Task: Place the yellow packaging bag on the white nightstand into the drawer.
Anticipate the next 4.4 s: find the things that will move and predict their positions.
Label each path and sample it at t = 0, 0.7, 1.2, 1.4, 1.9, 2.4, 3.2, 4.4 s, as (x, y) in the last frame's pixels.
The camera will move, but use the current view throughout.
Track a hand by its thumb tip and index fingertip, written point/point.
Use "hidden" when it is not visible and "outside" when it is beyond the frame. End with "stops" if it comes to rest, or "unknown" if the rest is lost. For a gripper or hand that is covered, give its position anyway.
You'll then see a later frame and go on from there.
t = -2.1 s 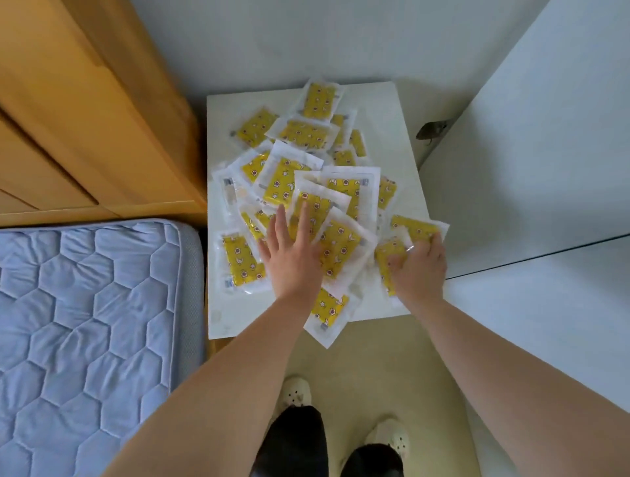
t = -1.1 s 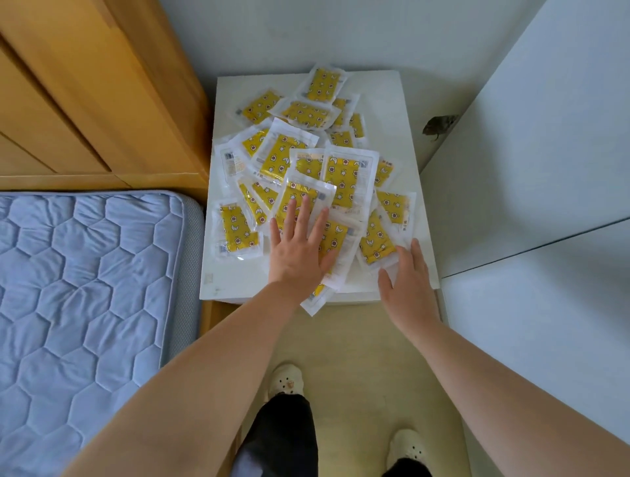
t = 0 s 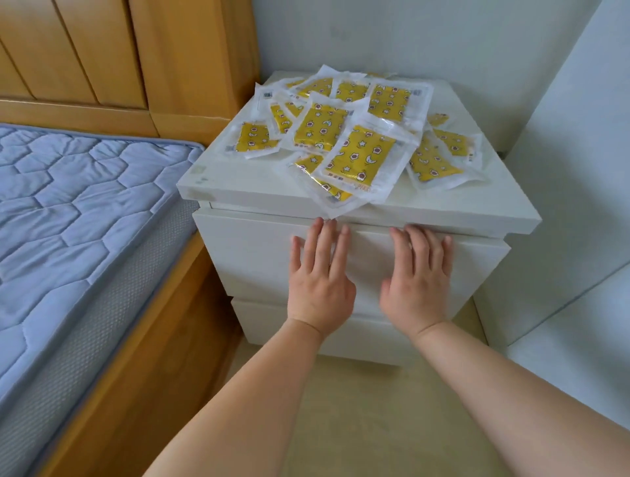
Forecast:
white nightstand drawer: (354, 270) (339, 281) (328, 312) (327, 320) (326, 328) (337, 346) stops
bunch of yellow packets: (431, 162) (431, 162) (431, 162) (431, 162) (431, 162) (431, 162) (431, 162) (438, 182)
left hand: (337, 277)/(342, 227) (330, 312)/(337, 281) outside/(327, 432) outside outside (355, 455)/(336, 449) (297, 240)/(286, 179) (339, 228)/(356, 151)
right hand: (399, 269)/(399, 226) (406, 315)/(401, 288) outside outside outside outside (393, 227)/(382, 148) (414, 184)/(459, 158)

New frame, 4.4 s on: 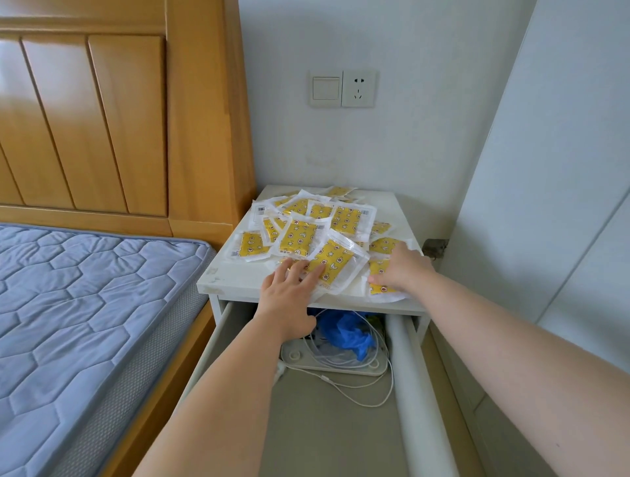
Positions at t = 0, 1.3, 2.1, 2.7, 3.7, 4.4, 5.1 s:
bunch of yellow packets: (382, 275) (359, 218) (380, 251) (378, 252) (355, 377) (348, 400) (344, 407)
bunch of yellow packets: (332, 261) (332, 261) (327, 273) (326, 271) (293, 345) (287, 406) (277, 417)
left hand: (313, 312)/(323, 257) (317, 311)/(324, 257) (315, 268)/(304, 262) (314, 267)/(288, 246) (258, 336)/(259, 326) (286, 406)/(289, 390) (278, 395)/(274, 387)
right hand: (364, 278)/(395, 258) (351, 208)/(369, 214) (380, 241)/(390, 255) (379, 241)/(389, 253) (350, 370)/(347, 373) (334, 391)/(340, 390) (331, 403)/(339, 395)

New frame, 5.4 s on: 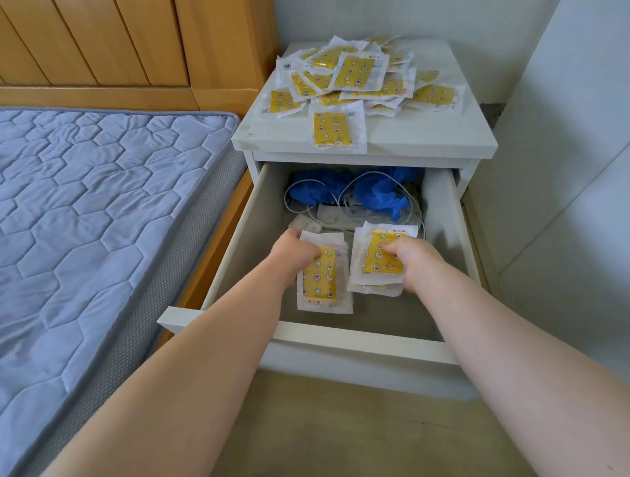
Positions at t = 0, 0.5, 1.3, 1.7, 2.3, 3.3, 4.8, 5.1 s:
bunch of yellow packets: (382, 255) (368, 283) (346, 316) (351, 324) (353, 313) (335, 312) stops
bunch of yellow packets: (321, 273) (292, 309) (292, 314) (291, 314) (293, 311) (285, 297) stops
bunch of yellow packets: (355, 72) (355, 72) (355, 72) (355, 72) (355, 72) (355, 72) (355, 72) (352, 88)
left hand: (317, 253)/(306, 240) (279, 285)/(279, 283) (297, 300)/(297, 289) (299, 302)/(292, 293) (289, 286)/(301, 281) (296, 280)/(295, 276) (337, 95)/(335, 78) (342, 101)/(340, 77)
right hand: (374, 249)/(381, 246) (356, 276)/(363, 273) (328, 305)/(317, 263) (334, 325)/(343, 295) (346, 303)/(355, 291) (323, 292)/(322, 268) (368, 80)/(388, 82) (355, 98)/(380, 86)

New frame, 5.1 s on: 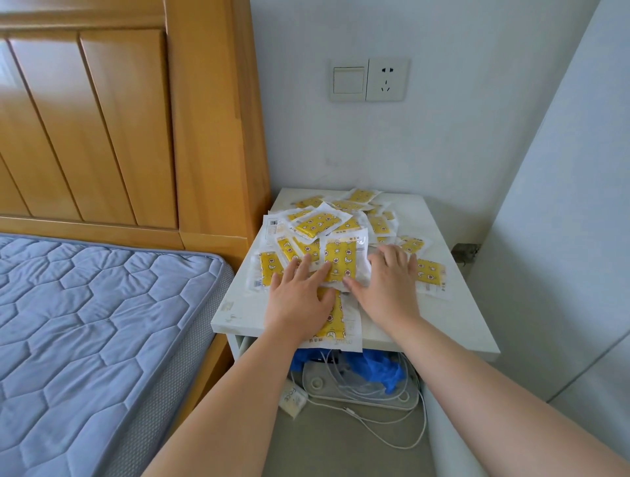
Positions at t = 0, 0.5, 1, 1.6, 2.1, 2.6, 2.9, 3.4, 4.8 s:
bunch of yellow packets: (342, 260) (373, 261) (364, 278) (367, 278) (408, 241) (416, 271) (412, 275) stops
bunch of yellow packets: (333, 318) (333, 318) (333, 318) (333, 318) (333, 318) (331, 308) (328, 309) (329, 301) (312, 278)
left hand: (332, 283)/(330, 254) (320, 277)/(311, 253) (335, 285)/(340, 260) (335, 287)/(338, 261) (332, 286)/(325, 257) (322, 278)/(313, 299) (335, 300)/(308, 269) (337, 299)/(318, 283) (318, 276)/(316, 259)
right hand: (345, 276)/(369, 261) (406, 263)/(402, 259) (388, 266)/(382, 251) (357, 277)/(375, 252) (414, 243)/(407, 243) (392, 289)/(396, 275) (402, 299)/(403, 272) (414, 282)/(408, 262) (409, 280)/(403, 266)

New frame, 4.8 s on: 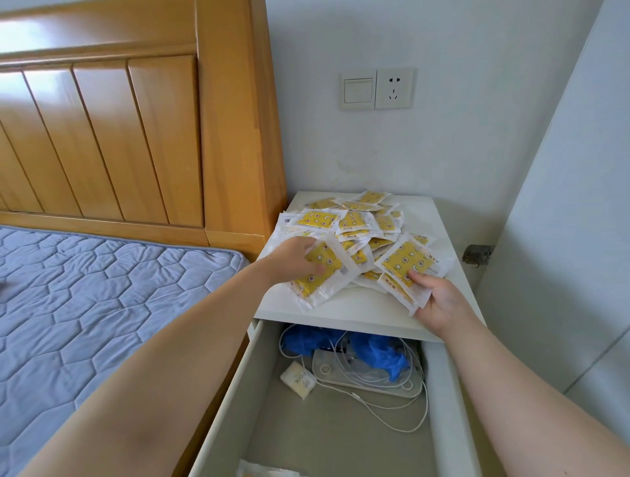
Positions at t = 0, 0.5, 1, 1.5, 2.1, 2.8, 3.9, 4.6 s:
bunch of yellow packets: (408, 265) (407, 267) (405, 268) (405, 269) (405, 332) outside outside outside
bunch of yellow packets: (319, 269) (307, 277) (307, 276) (319, 272) (318, 373) (291, 413) (300, 423) (300, 425)
left hand: (325, 266)/(323, 252) (316, 268)/(300, 247) (311, 274)/(298, 249) (324, 267)/(294, 220) (323, 359)/(326, 352) (290, 386)/(289, 393) (308, 400)/(305, 402) (310, 401)/(305, 397)
right hand: (406, 271)/(402, 257) (405, 272)/(402, 257) (404, 273)/(400, 258) (402, 273)/(397, 260) (409, 328)/(400, 307) (359, 476)/(364, 467) outside outside

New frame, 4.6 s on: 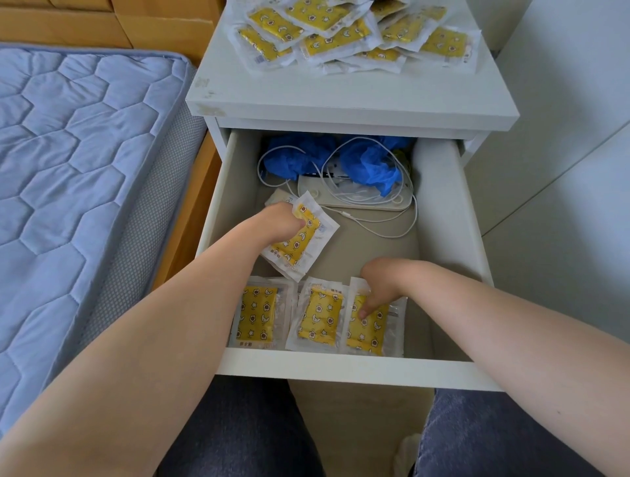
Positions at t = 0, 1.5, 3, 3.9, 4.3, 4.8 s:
bunch of yellow packets: (297, 235) (349, 230) (399, 322) (418, 311) stops
left hand: (303, 217)/(296, 217) (341, 243)/(340, 225) (321, 293)/(318, 280) (340, 213)/(345, 210) (305, 90)/(328, 88) (322, 70)/(323, 15)
right hand: (356, 319)/(371, 295) (368, 209)/(379, 210) (373, 307)/(371, 280) (371, 209)/(366, 213) (401, 96)/(392, 82) (417, 65)/(452, 34)

